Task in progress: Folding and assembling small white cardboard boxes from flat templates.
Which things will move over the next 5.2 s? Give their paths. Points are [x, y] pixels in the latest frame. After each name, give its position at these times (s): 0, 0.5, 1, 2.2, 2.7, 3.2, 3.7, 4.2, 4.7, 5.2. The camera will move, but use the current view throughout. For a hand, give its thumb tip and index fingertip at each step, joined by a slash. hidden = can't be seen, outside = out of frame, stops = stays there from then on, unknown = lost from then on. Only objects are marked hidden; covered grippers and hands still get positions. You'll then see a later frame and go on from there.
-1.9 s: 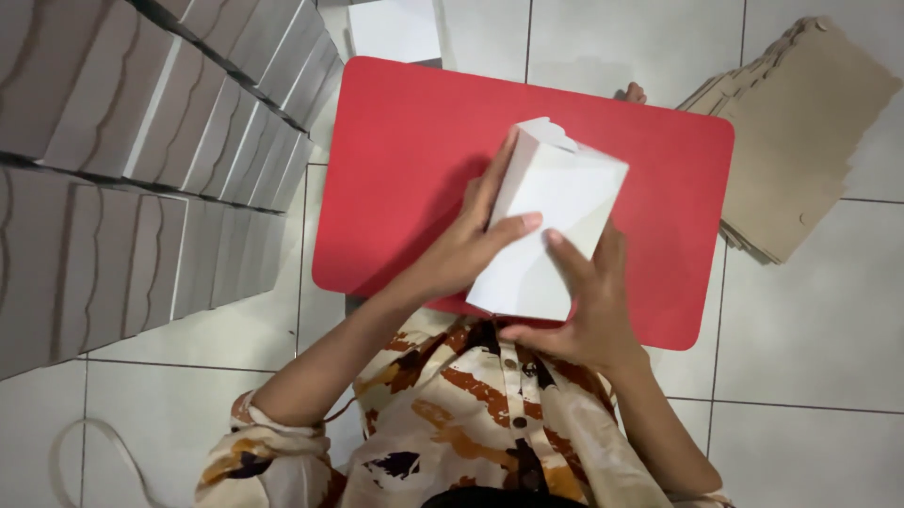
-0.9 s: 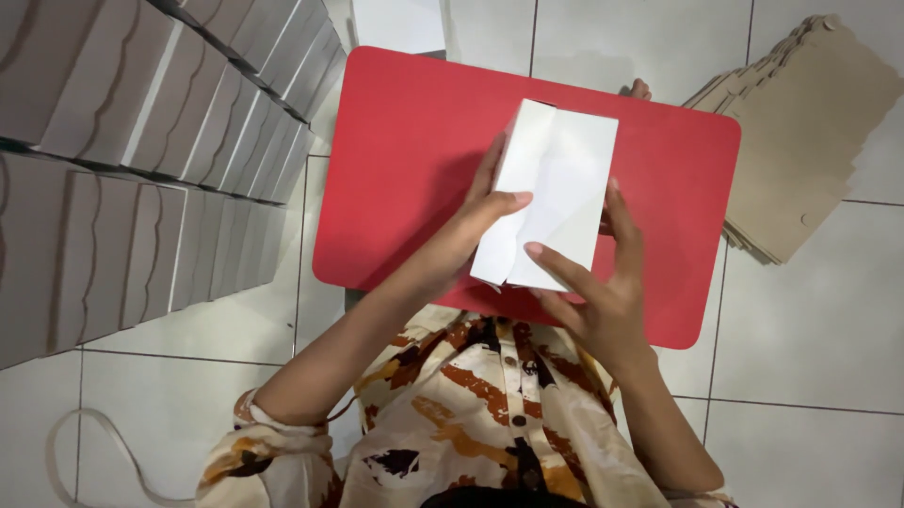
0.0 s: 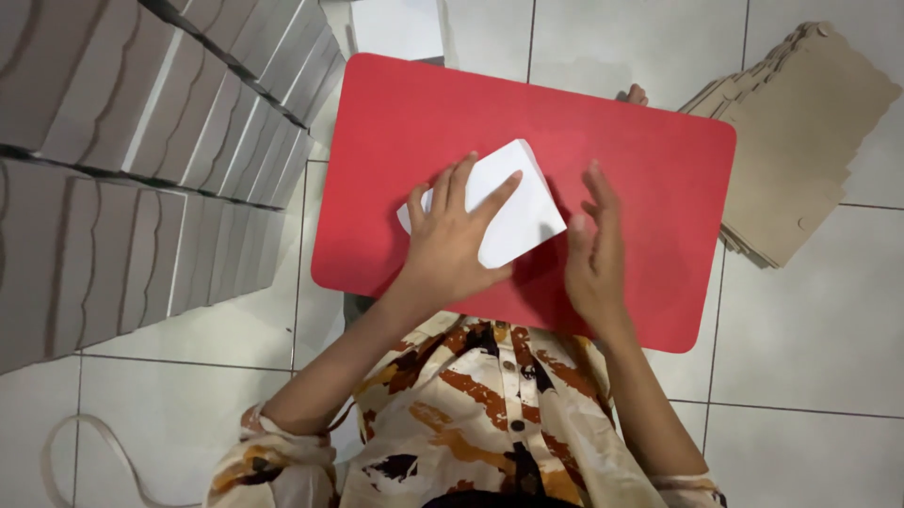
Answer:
white cardboard box: [484, 206] [479, 214] [454, 85] [382, 3] stops
brown and white cardboard box template: [801, 141] [801, 141] [801, 141] [801, 141] [801, 141] [801, 141] [735, 170] [748, 157] [822, 131] [756, 101]
left hand: [509, 267]/[519, 174] [509, 267]/[521, 182] [453, 141]/[377, 62] [368, 43]/[348, 41] [311, 104]/[293, 87] [680, 177]/[697, 163] [676, 192]/[692, 185] [660, 192]/[664, 192] [708, 202]/[752, 193] [607, 3]/[644, 18]
right hand: [578, 218]/[595, 168] [552, 211]/[544, 175] [512, 96]/[522, 61] [446, 11]/outside [640, 100]/[650, 71] [690, 224]/[694, 198] [691, 231]/[710, 204] [728, 203]/[725, 198] [869, 170]/[856, 162] [796, 223]/[744, 192]

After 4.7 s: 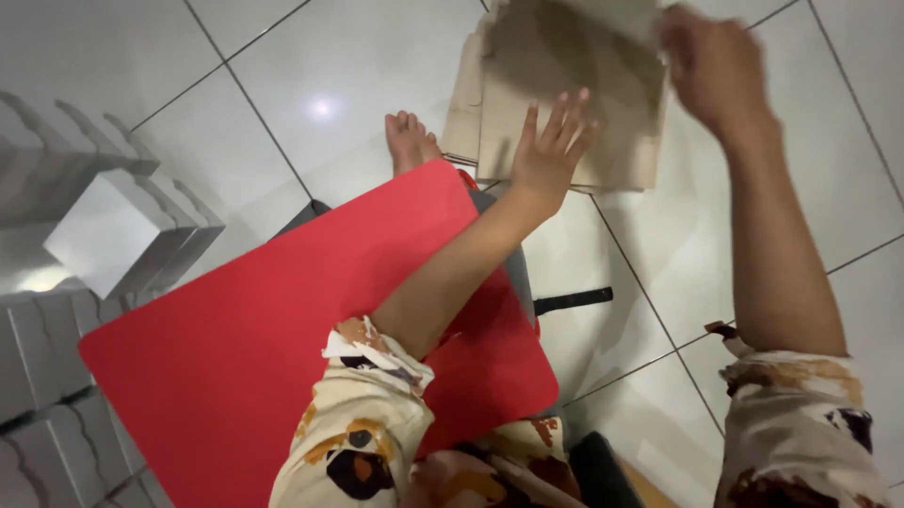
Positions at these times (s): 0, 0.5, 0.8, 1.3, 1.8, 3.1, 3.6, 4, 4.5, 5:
brown and white cardboard box template: [614, 17] [361, 236] [226, 428] [262, 385] [264, 403] [273, 351] [282, 337] [283, 337] [286, 348] [313, 347]
left hand: [557, 163]/[592, 125] [180, 213]/[259, 160] [178, 471]/[169, 417] [355, 448]/[351, 418] [335, 459]/[291, 413] [290, 359]/[252, 334] [312, 353]/[265, 312] [280, 315]/[189, 288] [270, 297]/[157, 260] [257, 288]/[258, 273]
right hand: [678, 44]/[661, 40] [529, 322]/[451, 327] [406, 442]/[337, 468] [379, 409]/[355, 361] [401, 402]/[376, 374] [345, 319]/[315, 288] [300, 250]/[243, 224] [280, 275]/[245, 236] [276, 276]/[248, 283] [293, 302]/[283, 275]

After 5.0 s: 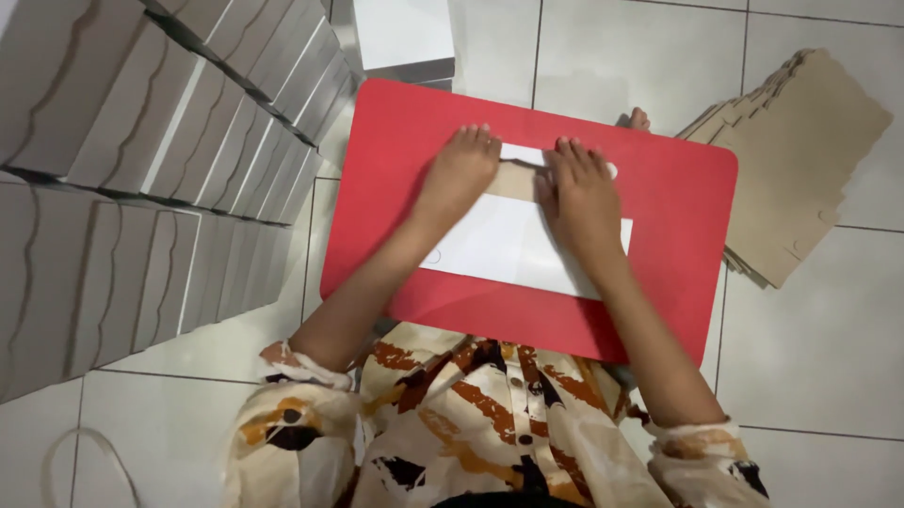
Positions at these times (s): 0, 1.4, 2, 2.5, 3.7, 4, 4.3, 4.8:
brown and white cardboard box template: [520, 219] [578, 177] [531, 187] [514, 196] [528, 201] [525, 192] [520, 195] [522, 187]
left hand: [487, 152]/[495, 143] [537, 90]/[543, 80] [596, 267]/[569, 275] [574, 267]/[582, 253] [489, 289]/[522, 236] [448, 354]/[473, 288] [436, 317]/[465, 296] [475, 260]/[482, 247]
right hand: [538, 176]/[548, 152] [684, 175]/[698, 191] [624, 251]/[638, 268] [591, 264]/[605, 275] [650, 217]/[675, 195] [648, 213]/[692, 195] [589, 242]/[672, 207] [590, 232]/[664, 192]

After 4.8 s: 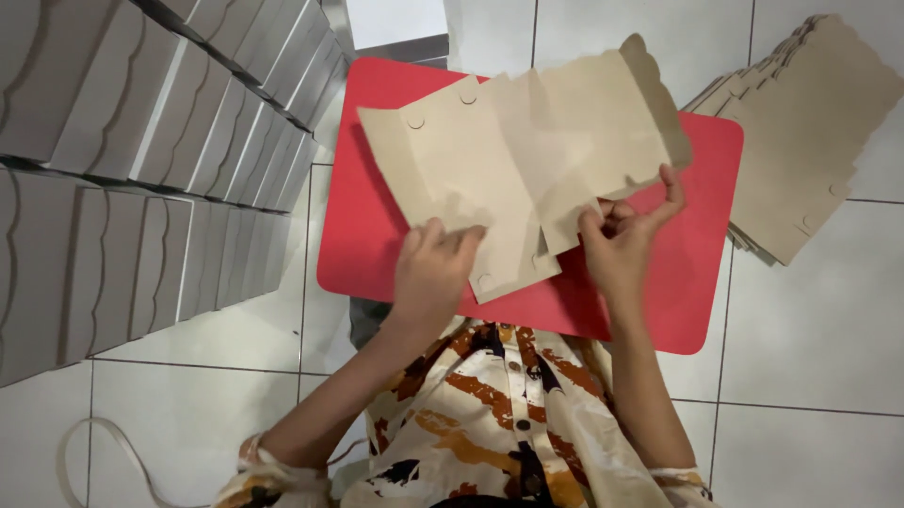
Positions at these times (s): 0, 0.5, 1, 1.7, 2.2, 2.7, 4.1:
brown and white cardboard box template: [520, 169] [441, 165] [443, 161] [468, 197] [470, 188] [472, 178] [467, 212]
left hand: [473, 245]/[480, 232] [500, 248]/[492, 252] [509, 202]/[487, 202] [519, 235]/[500, 225] [514, 234]/[505, 210] [535, 240]/[550, 211] [452, 222]/[457, 237]
right hand: [590, 214]/[666, 170] [519, 232]/[571, 203] [568, 231]/[572, 235] [545, 238]/[556, 245] [542, 234]/[554, 244] [554, 228]/[561, 232] [549, 235]/[565, 219]

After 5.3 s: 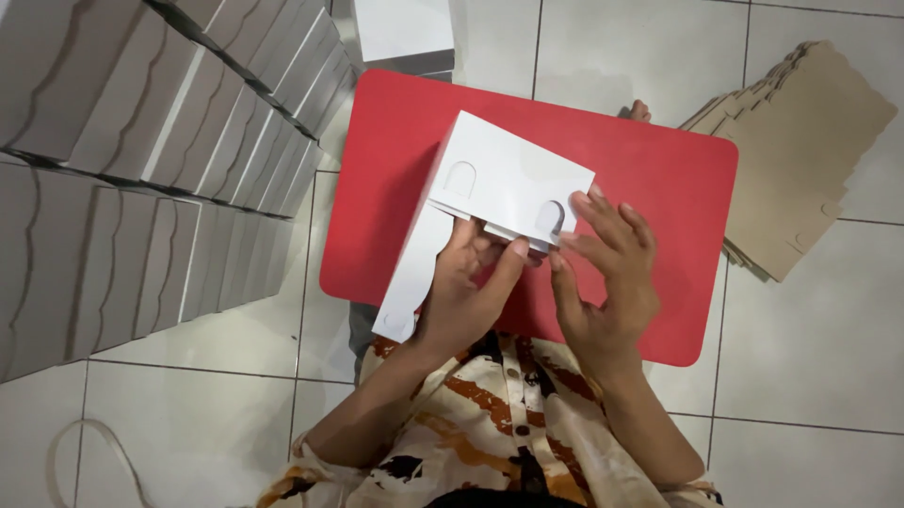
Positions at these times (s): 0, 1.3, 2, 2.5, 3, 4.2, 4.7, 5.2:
brown and white cardboard box template: [487, 205] [478, 160] [463, 147] [463, 149] [456, 144] [451, 164] [455, 166] [464, 168]
left hand: [530, 255]/[506, 199] [573, 167]/[546, 166] [533, 218]/[506, 180] [494, 192]/[487, 183] [496, 189]/[488, 177] [503, 210]/[503, 198] [503, 217]/[502, 203] [502, 217]/[509, 205]
right hand: [552, 249]/[563, 238] [579, 164]/[617, 107] [569, 179]/[572, 184] [576, 179]/[577, 178] [568, 187]/[574, 182] [527, 212]/[528, 215] [526, 216]/[526, 222] [511, 218]/[521, 216]

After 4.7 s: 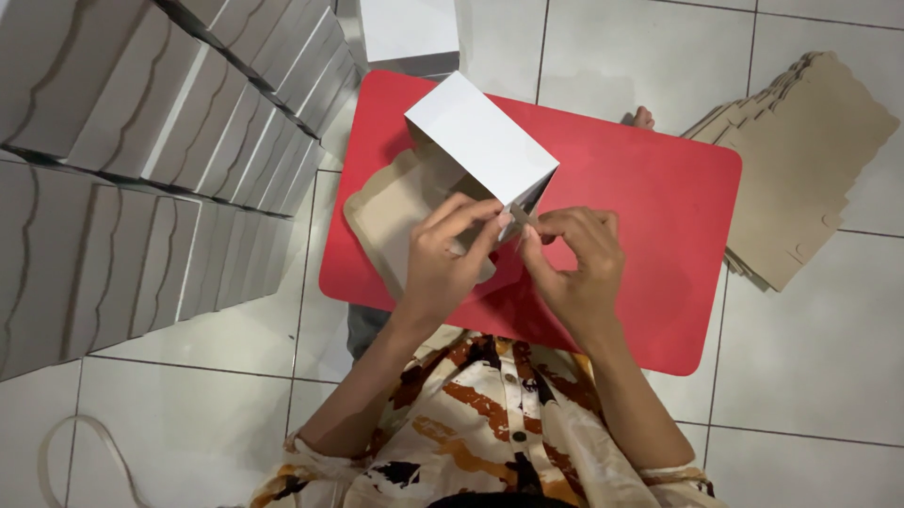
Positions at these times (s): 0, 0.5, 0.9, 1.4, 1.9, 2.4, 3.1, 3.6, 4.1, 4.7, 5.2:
brown and white cardboard box template: [459, 169] [468, 172] [473, 173] [476, 172] [465, 169] [454, 174] [453, 173] [473, 162] [477, 168] [505, 173] [515, 163]
left hand: [507, 222]/[506, 208] [506, 222]/[513, 210] [522, 236]/[517, 220] [505, 241]/[503, 224] [496, 230]/[495, 220] [501, 222]/[499, 213] [508, 220]/[502, 216] [513, 230]/[501, 230] [518, 233]/[511, 232] [443, 308]/[450, 277] [476, 254]/[468, 252]
right hand: [530, 221]/[530, 227] [515, 223]/[525, 222] [498, 236]/[564, 211] [519, 237]/[573, 204] [525, 237]/[530, 233] [525, 229]/[527, 226] [529, 230]/[531, 227] [527, 239]/[531, 238] [521, 240]/[526, 230] [491, 284]/[498, 274] [500, 266]/[502, 283]

